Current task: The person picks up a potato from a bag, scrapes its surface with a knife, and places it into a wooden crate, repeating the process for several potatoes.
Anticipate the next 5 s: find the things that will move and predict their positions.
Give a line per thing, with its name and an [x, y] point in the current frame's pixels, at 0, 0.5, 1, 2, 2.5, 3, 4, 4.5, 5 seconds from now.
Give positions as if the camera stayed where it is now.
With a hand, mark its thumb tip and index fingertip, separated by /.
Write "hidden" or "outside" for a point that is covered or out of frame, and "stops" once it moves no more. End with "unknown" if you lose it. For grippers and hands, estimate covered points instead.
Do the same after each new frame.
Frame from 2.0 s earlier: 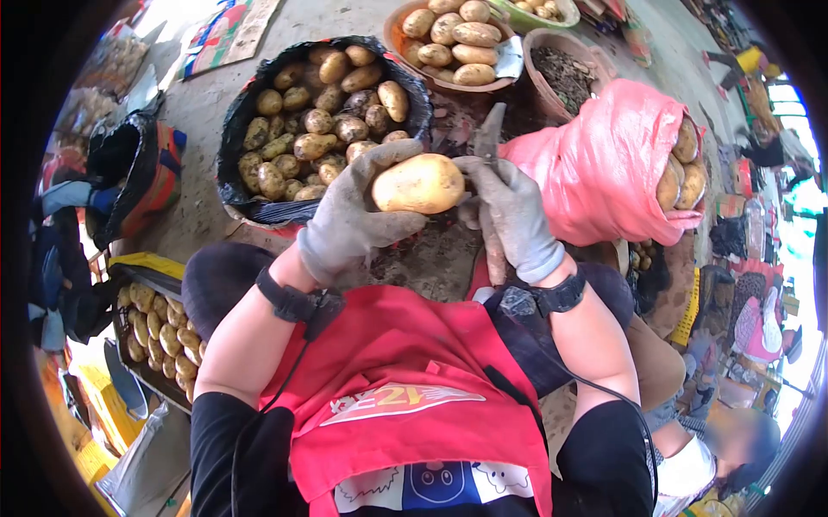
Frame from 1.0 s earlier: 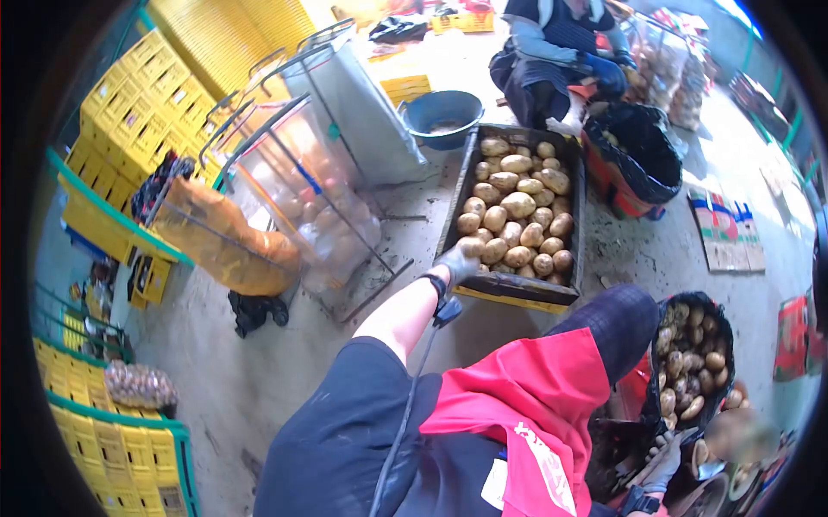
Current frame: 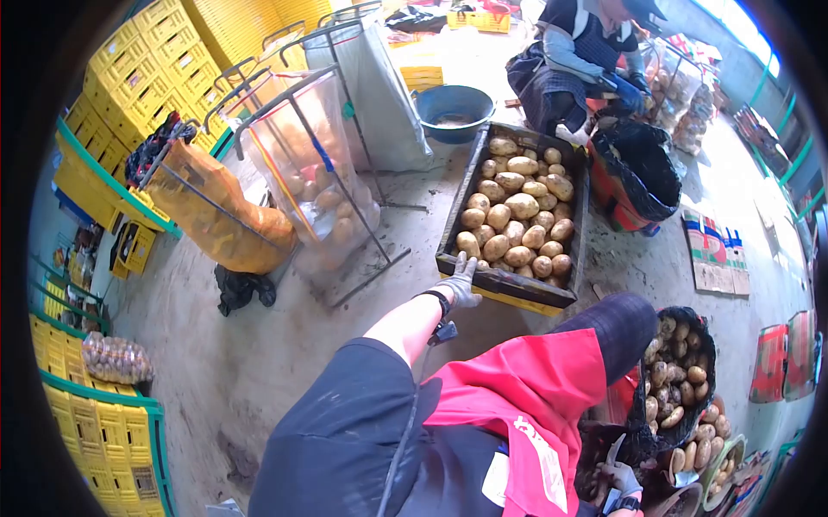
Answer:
wooden-handled knife: [609, 465] [656, 467] [654, 457] [665, 452] [663, 455] [661, 454] [681, 488] [696, 464] [688, 430]
speckled oval potato: [699, 376] [699, 376] [699, 376] [699, 376] [699, 376] [699, 376] [699, 376] [701, 376] [710, 399]
right hand: [603, 466]/[600, 466] [662, 456]/[654, 457] [665, 449]/[658, 443] [682, 445]/[681, 436] [681, 442]/[679, 432] [680, 439]/[678, 430] [688, 485]/[689, 476] [700, 463]/[695, 457] [711, 416]/[697, 410]

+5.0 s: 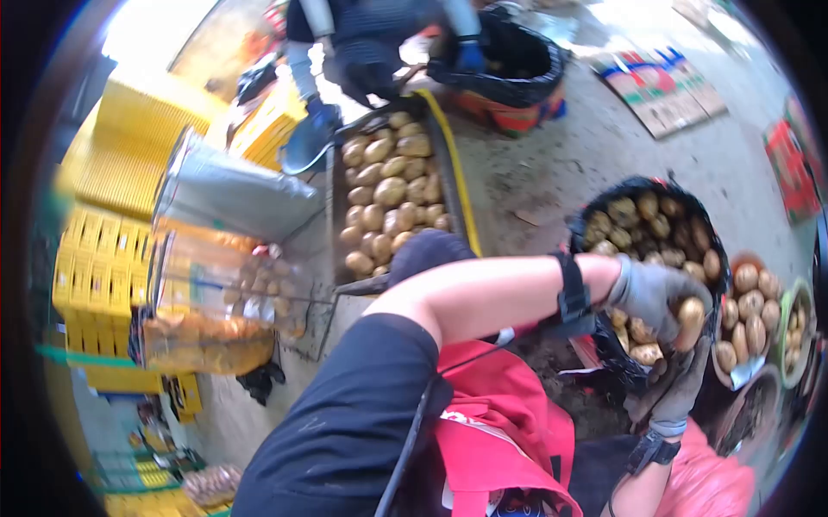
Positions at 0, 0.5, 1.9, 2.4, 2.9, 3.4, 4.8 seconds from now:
wooden-handled knife: [670, 375] [565, 413] hidden [623, 446] [642, 411] [619, 437] [623, 430]
speckled oval potato: [688, 322] [487, 417] [563, 443] [604, 436] [594, 412] [585, 439] hidden
left hand: [671, 339]/[699, 309] [526, 417]/[540, 359] [572, 456]/[594, 421] [585, 432]/[608, 393] [580, 429]/[613, 369] [569, 443]/[606, 394] [345, 154]/[378, 140]
right hand: [705, 342]/[680, 338] [564, 398]/[564, 380] [592, 455]/[594, 422] [609, 444]/[604, 425] [636, 409]/[623, 396] [613, 436]/[603, 412] [628, 422]/[625, 411]

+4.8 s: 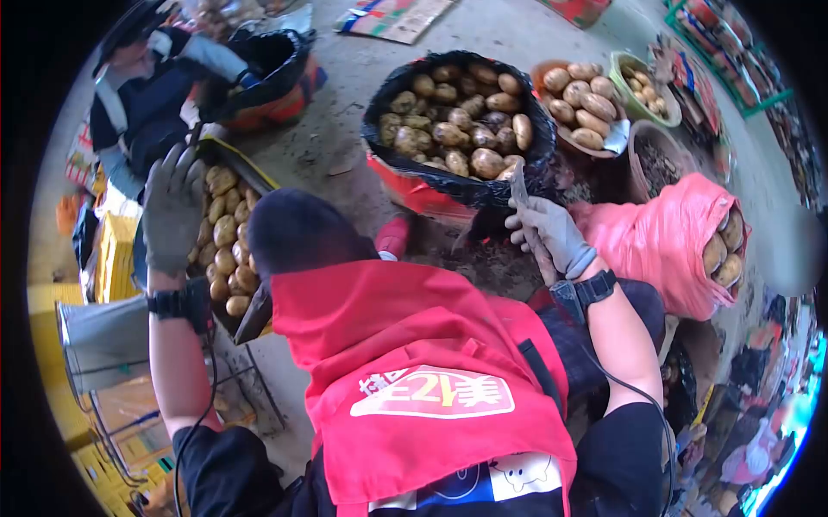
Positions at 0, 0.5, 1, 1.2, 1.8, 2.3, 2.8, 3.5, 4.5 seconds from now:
wooden-handled knife: [528, 220] [564, 167] [557, 155] [550, 154] [567, 197] [562, 181] [562, 177] [555, 178] [564, 173]
plump yellow potato: [404, 101] [404, 101] [407, 99] [412, 90] [495, 174] [495, 188] [492, 174] [504, 172] [511, 170]
left hand: [157, 181]/[175, 157] [442, 93]/[425, 92] [433, 78]/[425, 88] [428, 64]/[436, 74] [515, 184]/[521, 135] [524, 198]/[526, 152] [517, 183]/[509, 141] [516, 184]/[513, 134] [519, 178]/[516, 146]
right hand: [522, 207]/[514, 207] [562, 164]/[552, 160] [554, 157]/[546, 157] [545, 153]/[537, 153] [561, 172]/[537, 179] [554, 186]/[546, 183] [551, 169]/[540, 183] [553, 171]/[540, 188] [543, 169]/[541, 153]

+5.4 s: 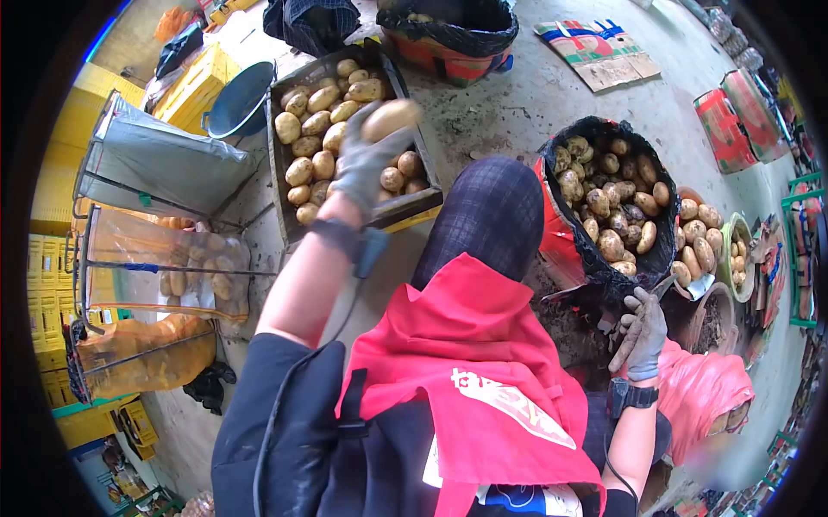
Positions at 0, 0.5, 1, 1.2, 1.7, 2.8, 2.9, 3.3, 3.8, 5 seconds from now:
wooden-handled knife: [633, 332] [624, 336] [620, 333] [615, 325] [610, 318] [607, 329] [606, 330] [608, 325] [601, 313] [603, 322]
plump yellow potato: [391, 120] [313, 213] [314, 212] [314, 212] [314, 212] [314, 212] [314, 212] [314, 212] hidden hidden
small round potato: hidden [299, 171] [302, 164] [324, 129] [291, 149] [291, 149] hidden hidden hidden hidden
tan oval potato: hidden hidden [347, 167] [347, 167] [347, 167] [347, 167] [347, 167] [347, 167] [362, 145] [368, 142]
left hand: [412, 134]/[384, 107] [324, 199]/[323, 190] [309, 166]/[294, 154] [334, 135]/[320, 129] [362, 192]/[368, 183] [335, 157]/[331, 144] [312, 145]/[306, 129] [304, 152]/[296, 137] [356, 166]/[356, 135] [377, 154]/[368, 130]
right hand: [658, 298]/[640, 291] [643, 303]/[628, 301] [631, 306]/[616, 310] [627, 296]/[612, 301] [619, 287]/[604, 294] [616, 300]/[601, 303] [615, 302]/[601, 305] [615, 300]/[602, 304] [608, 286]/[594, 291] [614, 297]/[598, 299]

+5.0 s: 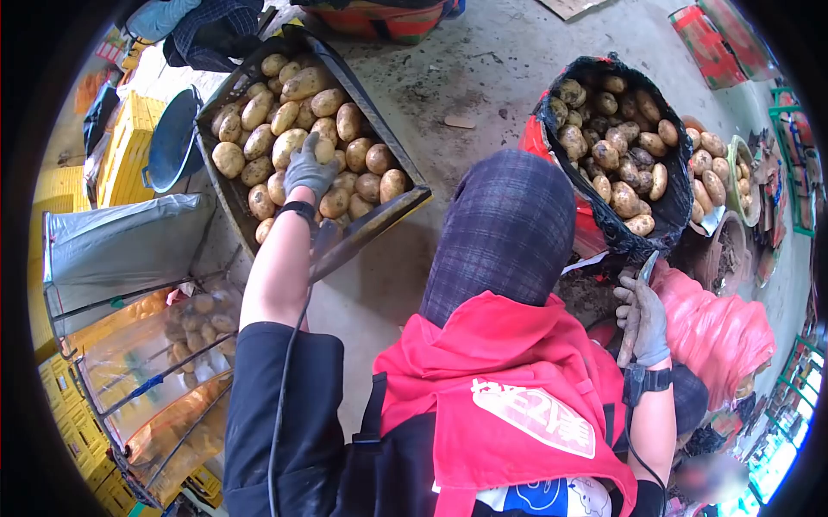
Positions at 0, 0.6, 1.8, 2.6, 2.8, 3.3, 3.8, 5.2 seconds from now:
wooden-handled knife: [635, 308] [641, 300] [730, 256] [723, 288] [715, 290] [714, 274] [706, 275] [682, 313]
smooth golden potato: [668, 132] [668, 132] [665, 130] [718, 259] [701, 257] [700, 255] [695, 245] hidden
tan oval potato: [322, 150] [340, 170] hidden hidden hidden hidden hidden hidden
left hand: [337, 162]/[317, 135] [354, 198]/[318, 168] [672, 146]/[658, 121] [718, 284]/[723, 242] [696, 283]/[712, 234] [697, 277]/[705, 235] [691, 269]/[701, 227] [321, 147]/[312, 143]
right hand: [644, 281]/[626, 280] [650, 275]/[631, 272] [728, 261]/[725, 253] [724, 281]/[718, 263] [717, 284]/[709, 265] [719, 270]/[706, 261] [708, 285]/[691, 296] [692, 279]/[680, 280]

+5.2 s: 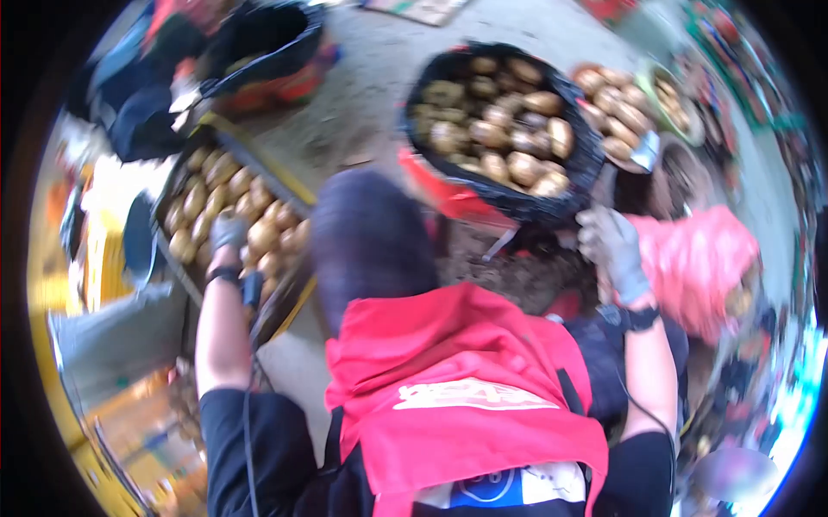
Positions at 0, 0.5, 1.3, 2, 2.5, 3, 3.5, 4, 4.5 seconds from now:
wooden-handled knife: [604, 252] [676, 208] [671, 189] [657, 179] [657, 181] [638, 217] [641, 233] [665, 223] [662, 213]
dirt-spotted yellow potato: hidden [533, 192] [533, 192] [533, 192] [527, 194] [628, 176] [619, 208] [660, 186] [653, 179]
left hand: [244, 219]/[238, 217] [513, 103]/[508, 85] [542, 98]/[524, 81] [496, 143]/[495, 139] [525, 201]/[519, 191] [621, 187]/[625, 157] [607, 219]/[617, 178] [555, 186]/[561, 168] [561, 187]/[562, 178]
right hand: [599, 213]/[588, 219] [679, 198]/[660, 196] [672, 189]/[656, 187] [655, 178]/[641, 176] [653, 184]/[645, 190] [645, 199]/[625, 204] [640, 206]/[619, 203] [682, 193]/[659, 186] [674, 186]/[654, 183]

